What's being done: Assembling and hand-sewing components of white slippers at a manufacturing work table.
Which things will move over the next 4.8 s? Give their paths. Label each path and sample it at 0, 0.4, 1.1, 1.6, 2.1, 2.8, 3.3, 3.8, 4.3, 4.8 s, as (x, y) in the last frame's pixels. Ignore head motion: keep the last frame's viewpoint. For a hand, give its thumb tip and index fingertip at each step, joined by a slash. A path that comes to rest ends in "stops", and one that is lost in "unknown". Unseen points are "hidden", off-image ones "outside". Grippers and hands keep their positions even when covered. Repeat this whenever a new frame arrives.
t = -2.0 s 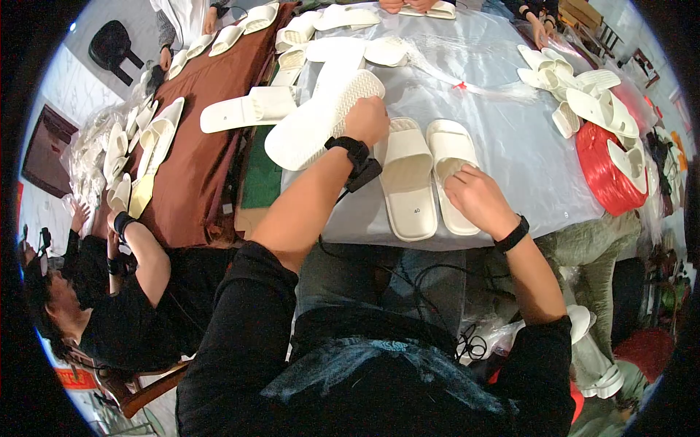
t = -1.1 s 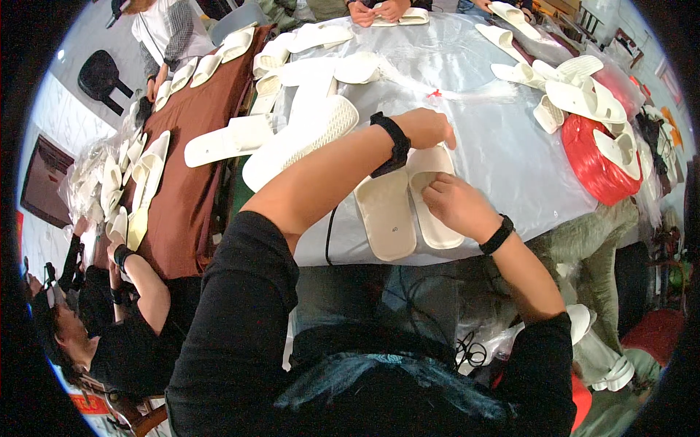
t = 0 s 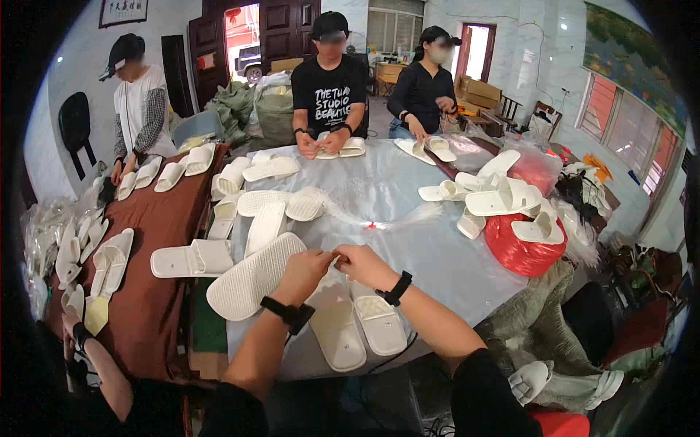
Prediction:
left hand: (327, 264)/(331, 259) (311, 261)/(310, 254) (316, 254)/(316, 251) (320, 256)/(318, 253) (329, 262)/(325, 257) (326, 261)/(324, 257) (327, 262)/(326, 259) (328, 262)/(328, 258) (326, 260)/(328, 260) (318, 259)/(321, 259)

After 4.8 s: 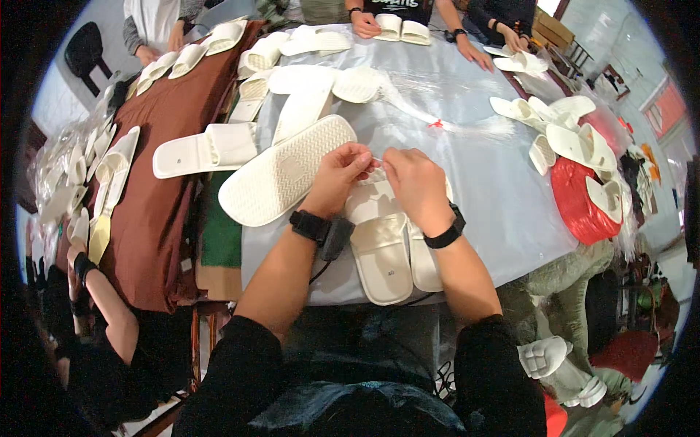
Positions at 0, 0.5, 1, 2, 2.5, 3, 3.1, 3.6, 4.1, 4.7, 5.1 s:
pair of white slippers: (396, 240) (396, 240) (396, 240) (396, 240) (396, 240) (396, 240) (396, 240) (396, 240) (392, 228) (443, 212) (608, 127)
left hand: (366, 154)/(370, 155) (362, 153)/(366, 156) (365, 155)/(369, 158) (380, 159)/(380, 162) (380, 158)/(380, 159) (373, 150)/(374, 153) (372, 148)/(372, 151) (345, 132)/(345, 135) (70, 358)/(77, 352) (291, 249)/(288, 251) (296, 253)/(292, 253)
right hand: (389, 165)/(393, 164) (386, 167)/(389, 167) (388, 167)/(391, 167) (393, 164)/(395, 164) (392, 164)/(394, 162) (393, 165)/(395, 163) (393, 164)/(395, 162) (405, 164)/(402, 149) (401, 250)/(384, 220) (442, 232)/(455, 208) (602, 132)/(609, 122)

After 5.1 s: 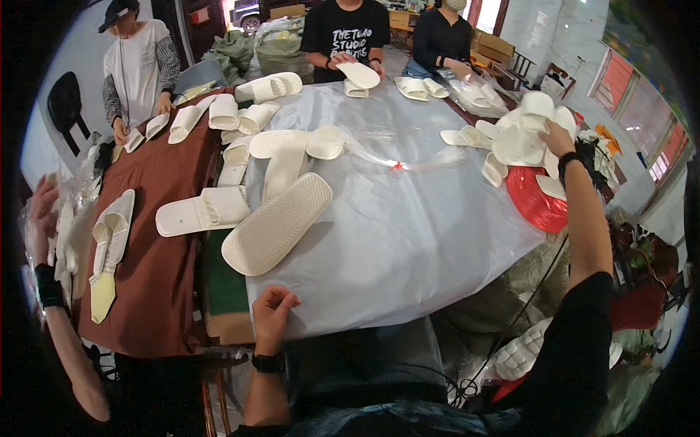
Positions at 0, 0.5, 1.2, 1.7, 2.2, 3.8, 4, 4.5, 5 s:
left hand: (293, 295)/(290, 296) (290, 294)/(287, 293) (295, 293)/(293, 295) (294, 294)/(292, 294) (297, 293)/(297, 293) (275, 257)/(265, 221) stops
right hand: (539, 132)/(544, 121) (534, 361)/(555, 124) (539, 320)/(558, 131) (543, 290)/(539, 87) (324, 270)/(311, 252) (406, 232)/(402, 238) stops

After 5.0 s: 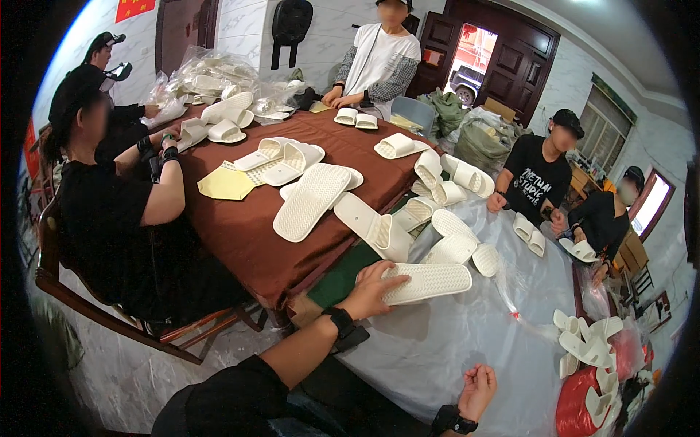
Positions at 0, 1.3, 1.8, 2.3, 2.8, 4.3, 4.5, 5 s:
white slipper: (420, 283) (419, 283) (415, 262) (411, 235) (393, 203) (415, 349) (415, 349) (416, 373)
left hand: (390, 308)/(409, 279) (393, 309)/(405, 279) (385, 268)/(385, 261) (368, 237)/(377, 247) (354, 218)/(370, 224) outside (410, 396)/(416, 395) (407, 364)/(417, 360)
right hand: (485, 367)/(480, 368) (485, 369)/(481, 370) (482, 364)/(477, 364) (482, 367)/(476, 365) (481, 366)/(476, 364) (493, 376)/(488, 373) (507, 394)/(505, 391) (538, 427)/(537, 426)

